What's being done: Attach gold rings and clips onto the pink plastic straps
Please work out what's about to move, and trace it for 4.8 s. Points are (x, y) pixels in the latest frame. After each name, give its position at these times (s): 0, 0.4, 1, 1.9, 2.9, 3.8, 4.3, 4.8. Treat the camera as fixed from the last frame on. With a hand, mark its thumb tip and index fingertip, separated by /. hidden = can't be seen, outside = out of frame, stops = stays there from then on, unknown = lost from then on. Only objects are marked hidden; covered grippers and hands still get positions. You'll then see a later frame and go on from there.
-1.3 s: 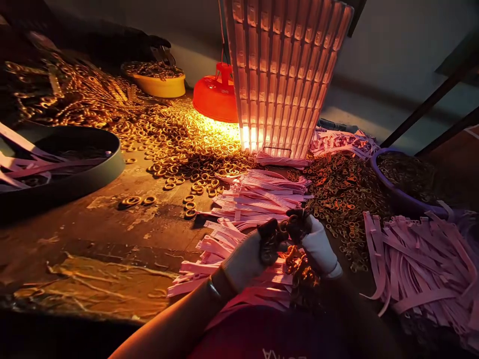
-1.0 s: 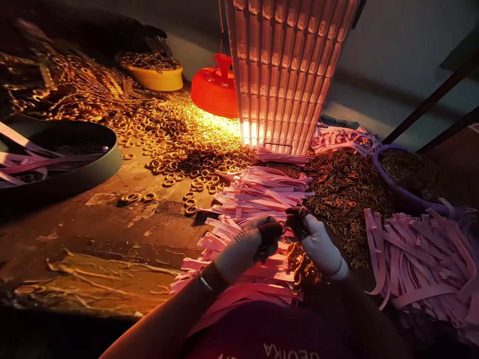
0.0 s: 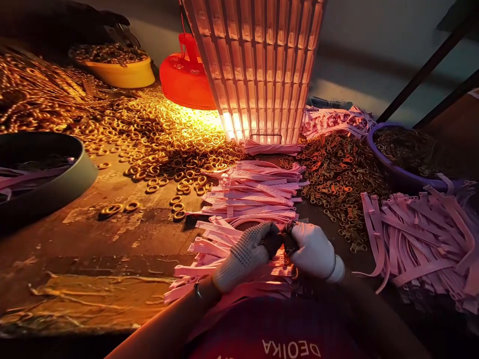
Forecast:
handful of gold rings: (249, 244) (243, 236) (250, 245) (261, 261) (260, 258) hidden hidden hidden
handful of gold clips: (288, 225) (288, 222) (288, 229) (288, 241) (286, 237) (288, 251) hidden hidden
pink plastic strap: hidden hidden (257, 215) (246, 228) (244, 226) (259, 254) hidden hidden
left hand: (283, 239)/(277, 244) (263, 215)/(264, 215) (277, 204)/(280, 202) (275, 236)/(271, 245) (278, 234)/(272, 248) (277, 251)/(275, 260) (257, 228)/(265, 218) (272, 202)/(278, 189)
right hand: (290, 243)/(289, 243) (285, 231)/(284, 233) (270, 271)/(268, 269) (292, 251)/(290, 252) (287, 247)/(281, 242) (291, 252)/(294, 260) (305, 269)/(306, 267) (317, 199)/(315, 195)

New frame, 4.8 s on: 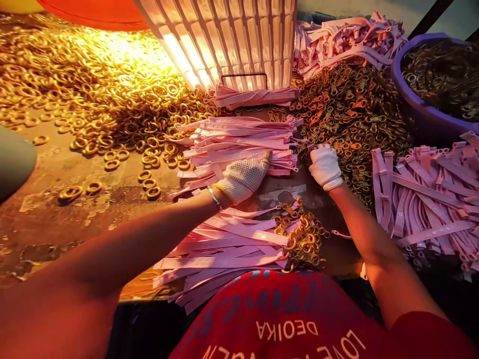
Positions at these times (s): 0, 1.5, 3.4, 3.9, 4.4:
handful of gold rings: hidden (237, 227) hidden hidden (201, 253)
pink plastic strap: hidden hidden hidden (378, 251) (380, 240)
pink plastic strap: hidden hidden hidden (256, 175) (238, 194)
left hand: (260, 169)/(267, 152) (247, 200)/(251, 205) (285, 151)/(282, 153) (274, 155)/(272, 155) (227, 228)/(220, 225)
right hand: (316, 161)/(314, 156) (262, 201)/(266, 190) unknown

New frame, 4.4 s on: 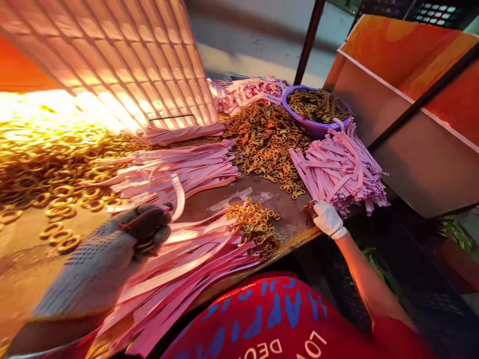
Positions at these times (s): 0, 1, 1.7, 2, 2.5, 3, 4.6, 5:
handful of gold rings: (147, 245) hidden hidden hidden (184, 253) hidden hidden (193, 231)
handful of gold clips: hidden (225, 244) (221, 222) (243, 191) (262, 166) (217, 205) hidden (226, 207)
pink plastic strap: (178, 194) (196, 237) (182, 232) hidden hidden hidden hidden hidden
pink plastic strap: hidden hidden hidden (183, 192) (183, 192) (183, 192) (197, 192) (178, 200)
left hand: (171, 217)/(165, 222) (217, 266)/(219, 273) (187, 237)/(186, 234) (179, 233)/(184, 228) (197, 220)/(213, 211) (214, 221)/(214, 210) (227, 168)/(229, 170) (207, 202)/(205, 219)
right hand: (314, 212)/(313, 213) (230, 246)/(230, 247) (219, 225)/(229, 229) (243, 210)/(244, 208) (264, 167)/(263, 165) (206, 219)/(200, 210) (242, 204)/(235, 204) (237, 211)/(232, 210)

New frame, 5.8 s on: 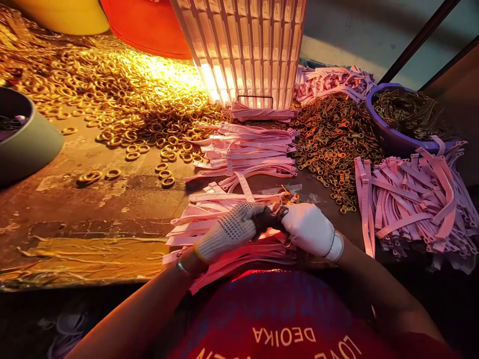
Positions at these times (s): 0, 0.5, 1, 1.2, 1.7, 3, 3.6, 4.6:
handful of gold rings: (239, 218) (228, 221) (241, 228) (242, 230) (250, 237) hidden (257, 210) hidden
handful of gold clips: (281, 213) (299, 199) (314, 188) (319, 184) (291, 202) (303, 199) (284, 196) (284, 196)
pink plastic strap: hidden (254, 170) (254, 170) (254, 170) (254, 170) (259, 171) (234, 180) (238, 183)
left hand: (270, 218)/(269, 229) (245, 192)/(254, 196) (261, 203)/(273, 203) (261, 200)/(273, 202) (270, 205)/(278, 212) (291, 167)/(290, 165) (275, 188)/(270, 200) (272, 196)/(264, 210)
right hand: (287, 218)/(287, 223) (320, 188)/(320, 188) (324, 189)/(323, 188) (317, 188)/(313, 183) (286, 212)/(280, 191) (304, 209)/(296, 206) (288, 208)/(284, 205) (289, 206)/(280, 200)

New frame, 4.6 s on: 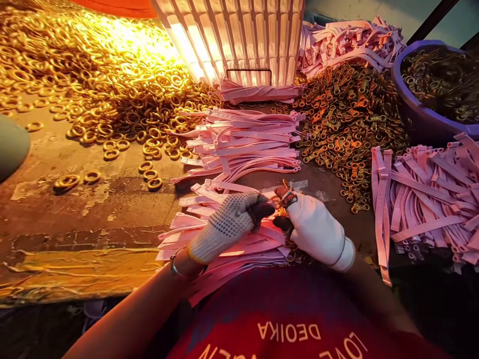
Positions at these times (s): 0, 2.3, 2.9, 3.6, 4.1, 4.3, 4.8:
handful of gold rings: hidden hidden (256, 222) (257, 233) (256, 197) hidden hidden
handful of gold clips: (287, 200) (276, 203) (296, 202) (297, 203) (297, 167) (297, 184) (323, 197)
right hand: (293, 213)/(282, 205) (287, 210)/(280, 208) (291, 215)/(284, 190) (289, 214)/(282, 191) (293, 183)/(289, 178) (296, 197)/(299, 196) (314, 203)/(308, 200)

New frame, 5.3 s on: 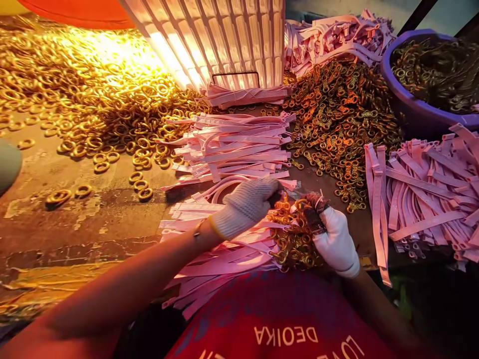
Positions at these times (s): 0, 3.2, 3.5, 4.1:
handful of gold clips: (314, 207) (284, 228) (282, 234) (317, 207)
left hand: (280, 195)/(281, 195) (266, 240)/(260, 201) (268, 241)/(268, 217) (288, 189)/(292, 186)
right hand: (307, 218)/(298, 205) (286, 242)/(282, 241) (280, 251)/(286, 250) (309, 214)/(306, 216)

